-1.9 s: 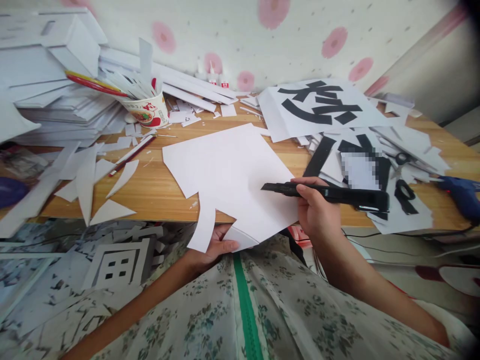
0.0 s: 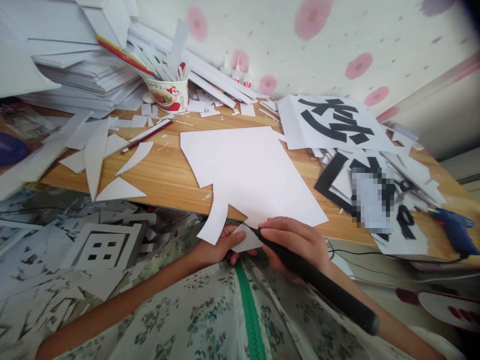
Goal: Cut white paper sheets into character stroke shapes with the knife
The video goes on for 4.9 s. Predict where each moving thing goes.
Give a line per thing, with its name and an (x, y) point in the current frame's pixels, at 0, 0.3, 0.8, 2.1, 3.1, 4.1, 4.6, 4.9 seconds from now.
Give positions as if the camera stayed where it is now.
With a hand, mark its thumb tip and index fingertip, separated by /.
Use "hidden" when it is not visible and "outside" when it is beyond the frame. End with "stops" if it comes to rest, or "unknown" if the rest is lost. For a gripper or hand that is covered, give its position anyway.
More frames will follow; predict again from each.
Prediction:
black utility knife: (309, 273) (309, 285) (322, 294) (395, 262) (378, 231) (350, 226) (282, 172) (256, 170)
large notched white sheet: (250, 176) (250, 176) (251, 175) (263, 176) (263, 171) (247, 165) stops
small triangular white piece: (247, 239) (246, 239) (246, 239) (106, 143) stops
left hand: (249, 232)/(250, 249) (248, 230)/(248, 248) (247, 230)/(249, 243) (172, 204)/(163, 214) (225, 225)/(213, 231) (176, 162)/(175, 160) (216, 203)/(212, 178) (217, 202)/(212, 179)
right hand: (267, 247)/(260, 236) (266, 255)/(260, 242) (279, 260)/(270, 248) (342, 238)/(343, 229) (345, 218)/(342, 212) (325, 218)/(318, 213) (245, 183)/(240, 174) (226, 184)/(220, 177)

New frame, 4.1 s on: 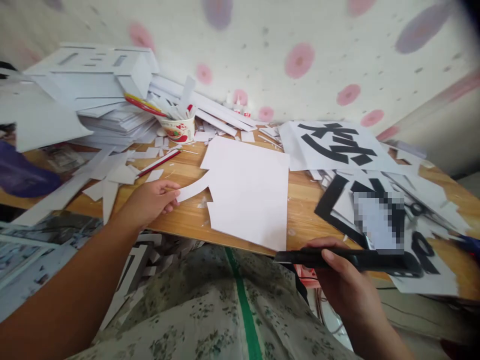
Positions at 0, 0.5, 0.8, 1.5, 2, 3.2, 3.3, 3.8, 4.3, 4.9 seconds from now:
black utility knife: (347, 260) (271, 205) (248, 200) (250, 211) (253, 214) (308, 234) (320, 240) (356, 256) (360, 268) (297, 274)
left hand: (179, 190)/(179, 188) (214, 229)/(212, 204) (216, 228)/(212, 204) (217, 228)/(211, 205) (215, 225)/(212, 205) (212, 222)/(209, 203) (212, 222)/(209, 204) (209, 218)/(209, 204) (208, 218)/(209, 204) (212, 211)/(206, 205)
right hand: (321, 250)/(314, 244) (238, 213)/(233, 204) (222, 212)/(216, 206) (225, 221)/(211, 214) (231, 223)/(218, 215) (280, 236)/(269, 228) (288, 238)/(277, 231) (312, 252)/(305, 243) (314, 261)/(308, 250) (301, 251)/(288, 245)

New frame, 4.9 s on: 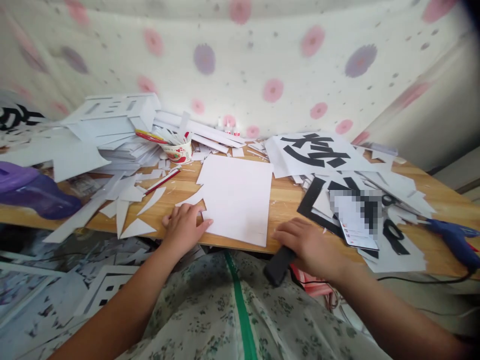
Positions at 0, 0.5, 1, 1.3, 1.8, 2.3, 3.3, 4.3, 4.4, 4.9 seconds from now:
black utility knife: (281, 262) (273, 263) (272, 283) (281, 234) (269, 197) (266, 199) (230, 250) (231, 254) (233, 254) (242, 259)
large notched white sheet: (236, 197) (236, 197) (233, 204) (232, 206) (233, 210) (235, 210) (235, 206) stops
long tapered white strip: hidden hidden hidden (230, 253) (232, 258) (234, 260) (224, 262) (229, 265) stops
left hand: (209, 218)/(204, 213) (226, 252)/(227, 266) (227, 245)/(232, 254) (234, 250)/(237, 259) (239, 260)/(242, 257) (227, 255)/(230, 257) (208, 253)/(215, 261) (209, 252)/(215, 262) (209, 251)/(215, 263) (211, 253)/(218, 264)
right hand: (284, 243)/(272, 239) (277, 249)/(265, 246) (279, 271)/(258, 262) (268, 235)/(261, 229) (265, 184)/(252, 193) (257, 190)/(254, 199) (204, 256)/(200, 248) (207, 262)/(200, 253) (210, 260)/(202, 253) (218, 262)/(210, 254)

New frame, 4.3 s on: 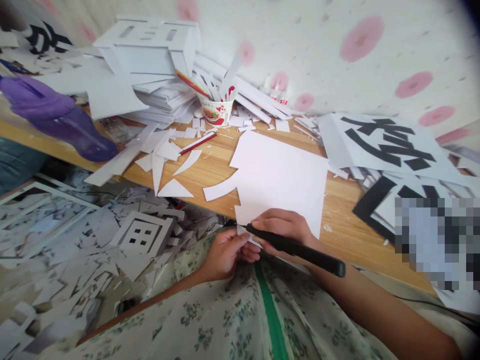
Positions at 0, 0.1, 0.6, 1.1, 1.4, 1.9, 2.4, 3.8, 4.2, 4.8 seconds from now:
black utility knife: (293, 247) (294, 247) (307, 257) (324, 260) (344, 270) (398, 300) (436, 327) outside outside (424, 263)
large notched white sheet: (280, 187) (281, 187) (284, 188) (286, 191) (287, 192) (288, 195) (292, 196) (279, 186) stops
long tapered white strip: (269, 249) (269, 249) (273, 252) (276, 254) (276, 253) (278, 252) (281, 253) (273, 266) (202, 158) (202, 158)
left hand: (253, 232)/(253, 242) (253, 232)/(253, 243) (259, 235)/(257, 245) (259, 235)/(255, 246) (261, 235)/(254, 245) (266, 238)/(257, 245) (272, 242)/(261, 247) (254, 250)/(243, 253) (187, 184)/(174, 168) (252, 225)/(252, 211)
right hand: (260, 247)/(251, 234) (262, 245)/(252, 235) (274, 251)/(263, 239) (288, 252)/(279, 240) (300, 259)/(293, 245) (337, 278)/(330, 262) (362, 297)/(353, 275) (442, 293)/(442, 283) unknown

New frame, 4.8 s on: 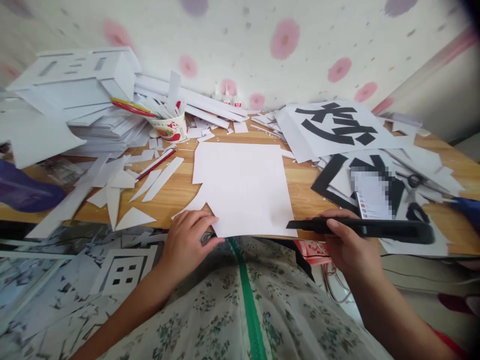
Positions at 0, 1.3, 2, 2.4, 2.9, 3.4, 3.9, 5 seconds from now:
black utility knife: (360, 228) (374, 204) (350, 186) (338, 176) (360, 181) (299, 146) (286, 150) (285, 154)
large notched white sheet: (244, 188) (247, 186) (251, 200) (222, 208) (227, 209) (234, 200) stops
left hand: (220, 235)/(217, 221) (241, 239)/(247, 230) (176, 211)/(176, 206) (140, 238)/(145, 233) (241, 182)/(246, 174) (246, 161)/(249, 161) stops
right hand: (327, 220)/(328, 215) (344, 189)/(344, 190) unknown

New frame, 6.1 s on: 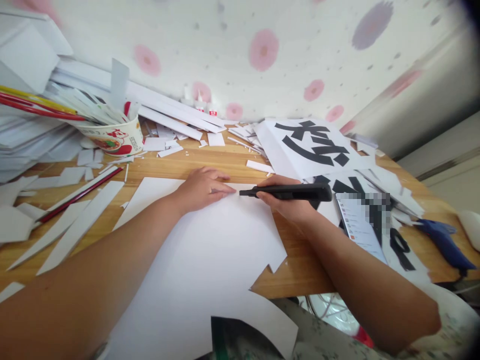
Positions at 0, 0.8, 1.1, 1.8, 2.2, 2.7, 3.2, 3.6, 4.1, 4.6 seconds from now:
black utility knife: (287, 192) (304, 204) (314, 211) (328, 231) (336, 242) (345, 260) (356, 258) (357, 238) (363, 254) (358, 259)
left hand: (226, 192)/(234, 193) (227, 191)/(232, 190) (228, 191)/(231, 190) (227, 191)/(230, 189) (228, 191)/(230, 189) (227, 190)/(229, 188) (227, 191)/(230, 188) (228, 191)/(231, 189) (235, 194)/(231, 182) (233, 194)/(233, 184)
right hand: (258, 194)/(258, 188) (272, 202)/(273, 196) (279, 208)/(281, 203) (288, 222)/(290, 214) (294, 226)/(294, 220) (300, 233)/(301, 228) (302, 233)/(301, 224) (332, 223)/(332, 217) (308, 230)/(310, 221) (298, 229)/(298, 222)

